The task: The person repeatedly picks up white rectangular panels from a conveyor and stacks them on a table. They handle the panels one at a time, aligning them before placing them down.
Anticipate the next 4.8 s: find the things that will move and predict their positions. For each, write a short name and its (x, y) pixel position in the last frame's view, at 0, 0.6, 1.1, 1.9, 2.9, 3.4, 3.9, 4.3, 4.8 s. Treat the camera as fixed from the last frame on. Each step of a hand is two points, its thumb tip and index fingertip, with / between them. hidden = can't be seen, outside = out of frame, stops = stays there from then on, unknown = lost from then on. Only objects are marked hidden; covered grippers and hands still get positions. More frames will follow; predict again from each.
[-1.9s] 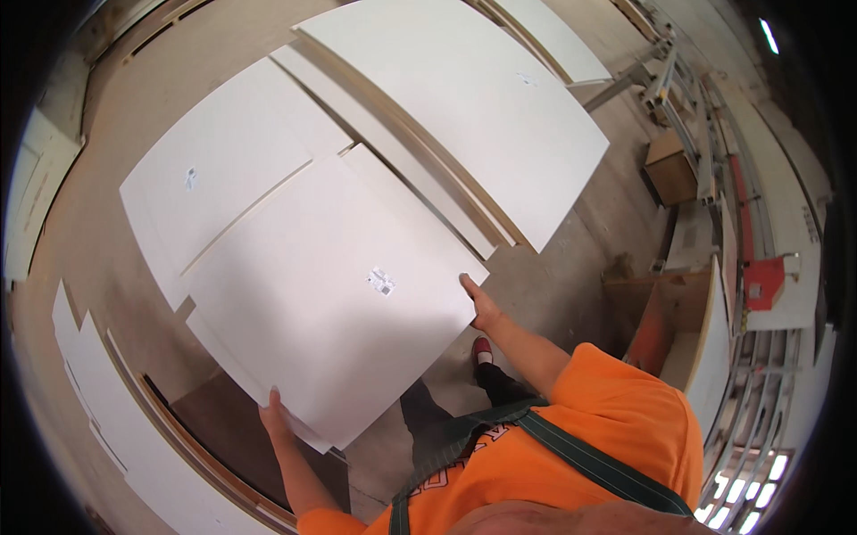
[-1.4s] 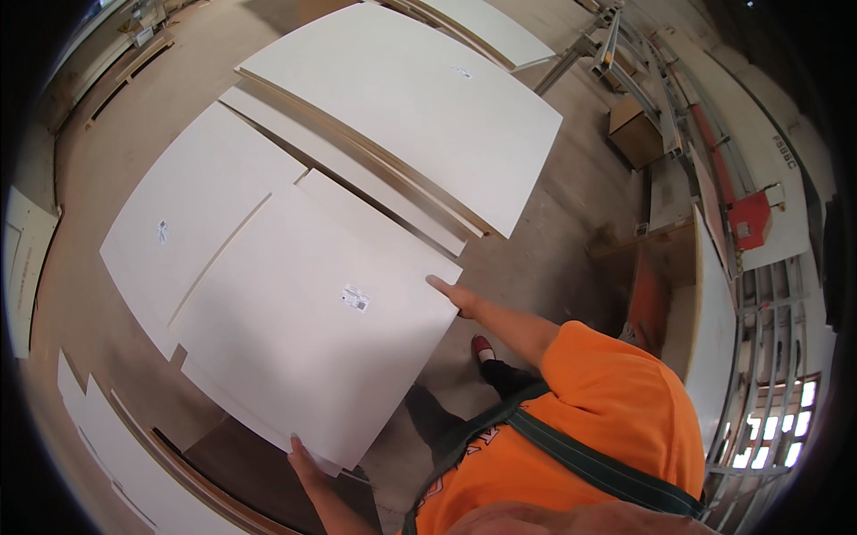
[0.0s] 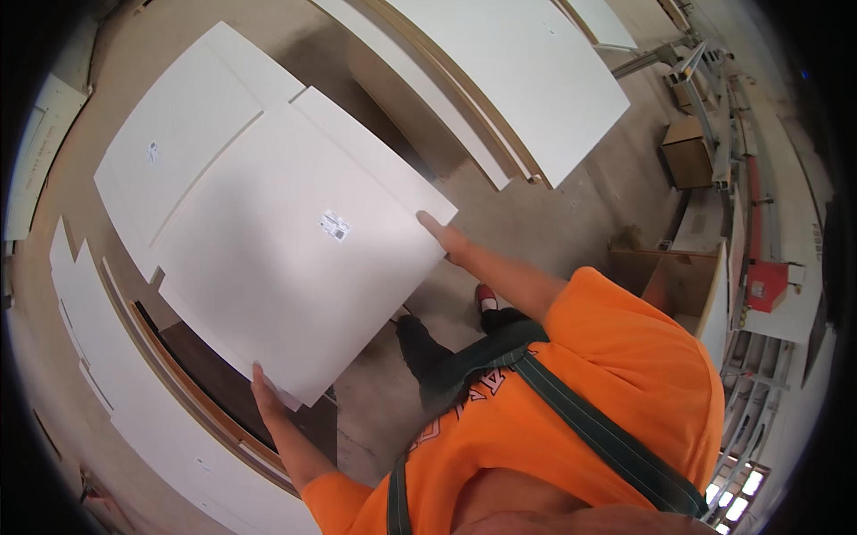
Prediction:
cart stacked with medium white panels: (254, 214) (324, 130) stops
white rectangular panel: hidden hidden hidden hidden (648, 479) (648, 479) (648, 479) (638, 478) (621, 483)
left hand: (256, 364)/(264, 357) (393, 178)/(364, 180) (404, 121)/(407, 133) (382, 139)/(378, 162) (421, 151)/(419, 161) (670, 211)/(656, 215) (657, 327)/(653, 325) (644, 402)/(635, 392) (642, 408)/(635, 403)
right hand: (421, 214)/(418, 227) (548, 187)/(533, 196) (524, 158)/(515, 158) (533, 177)/(521, 169) (552, 278)/(545, 283) (637, 333)/(627, 335) (603, 419)/(594, 415) (586, 471)/(576, 464) (580, 476)/(571, 469)

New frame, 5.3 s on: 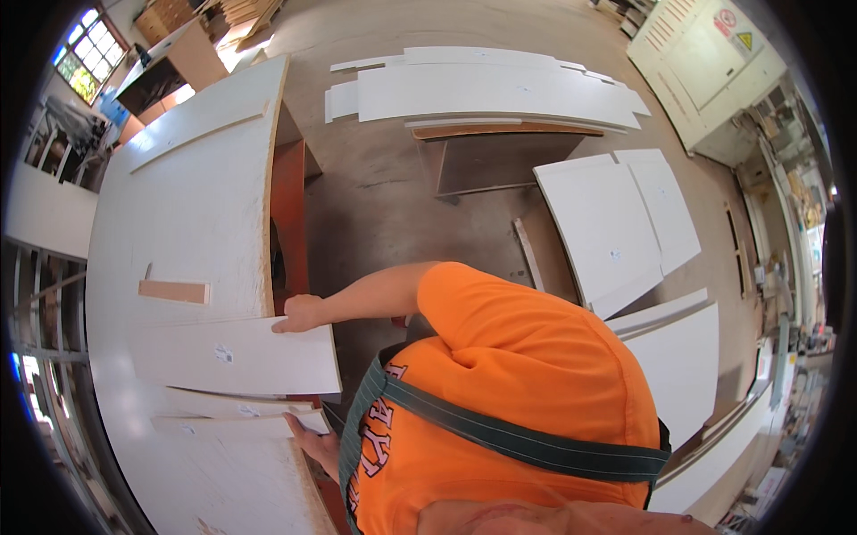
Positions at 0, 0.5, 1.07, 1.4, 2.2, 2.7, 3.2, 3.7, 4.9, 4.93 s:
white rectangular panel: (241, 354) (241, 331) (208, 299) (220, 200) (186, 182) stops
bunch of narrow white strips: (241, 411) (245, 457) (179, 415) (162, 270) (188, 186) (166, 228) stops
left hand: (286, 416)/(289, 408) (298, 456)/(292, 454) (274, 417)/(263, 416) (238, 292)/(233, 298) (237, 166)/(246, 189) (244, 300)/(252, 310) (385, 493)/(386, 485) outside outside outside
right hand: (276, 331)/(297, 321) (290, 311)/(306, 307) (287, 261)/(302, 273) (280, 180)/(298, 189) (237, 146)/(234, 137) (208, 154)/(204, 142) (188, 374)/(171, 371) (250, 512)/(237, 514) outside outside

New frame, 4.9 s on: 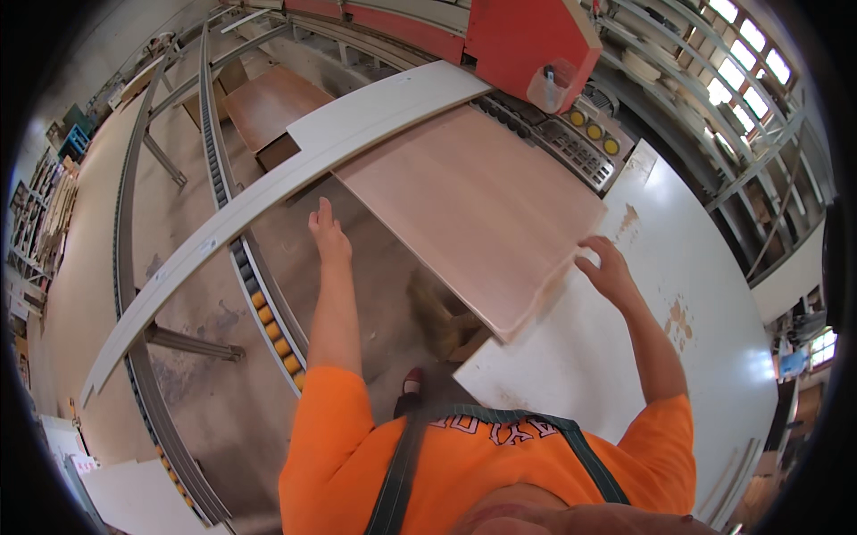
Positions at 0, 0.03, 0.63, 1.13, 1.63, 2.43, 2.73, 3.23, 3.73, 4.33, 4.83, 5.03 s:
white rectangular panel: (375, 104) (375, 104) (393, 142) (452, 190) (591, 337) (664, 534) (689, 532) outside (663, 509) (658, 520) stops
long narrow white strip: (274, 181) (274, 181) (325, 223) (335, 272) (397, 408) (695, 527) (743, 485) (720, 481) (710, 457) (670, 507) (661, 505) (659, 503)
long narrow white strip: (281, 191) (281, 191) (333, 250) (347, 304) (376, 408) (667, 494) (726, 454) (699, 459) (683, 440) (641, 483) (642, 469) (640, 468)
wooden stick with a blade: (714, 486) (714, 486) (714, 486) (714, 486) (714, 486) (714, 486) (714, 486) (714, 486) (714, 486) outside outside outside
left hand: (322, 206)/(323, 211) (321, 202)/(322, 206) (377, 243)/(372, 232) (391, 304)/(381, 284) (467, 443)/(464, 398) (659, 457)/(666, 450) (693, 493)/(701, 483) (705, 443)/(706, 448) (705, 414)/(691, 421) (682, 466)/(696, 442) (686, 454)/(699, 432) (686, 452)/(698, 430)
right hand: (590, 269)/(593, 257) (571, 248)/(573, 236) (373, 129)/(386, 129) (425, 176)/(438, 174) (625, 276)/(621, 281) (699, 497)/(691, 489) (692, 522)/(682, 521) (689, 512)/(675, 519) (701, 471)/(693, 478) (687, 532)/(684, 530) outside outside

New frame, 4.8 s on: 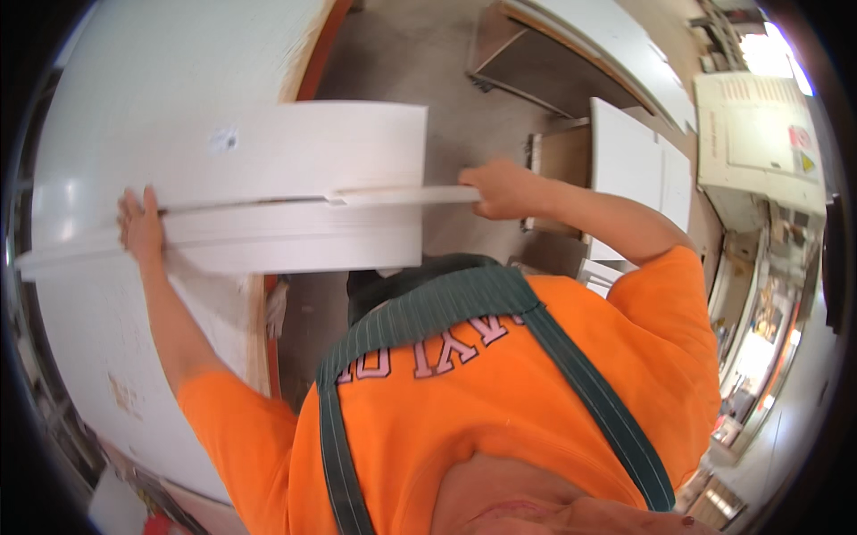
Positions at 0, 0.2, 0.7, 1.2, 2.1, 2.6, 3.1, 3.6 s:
long narrow white strip: (208, 223) (208, 223) (202, 207) (203, 199) (181, 216) (139, 224) (158, 248) (153, 267)
long narrow white strip: (208, 257) (210, 254) (206, 243) (206, 243) (206, 243) (206, 243) (179, 234) (182, 240)
wooden stick with a blade: (408, 197) (466, 200) (269, 144) (304, 232) (147, 102) (108, 111) stops
left hand: (150, 191)/(125, 191) (151, 190)/(126, 190) (146, 173)/(121, 180) (148, 190)/(125, 215) (180, 189)/(144, 210) (119, 218)/(134, 209) (176, 246)/(204, 274) (141, 264)/(152, 249)
right hand: (488, 207)/(473, 189) (552, 216)/(548, 203) (474, 162)/(450, 128) (411, 227)/(400, 208) (218, 87)/(215, 64) (416, 243)/(423, 193) (480, 211)/(480, 200) (429, 258)/(419, 220)

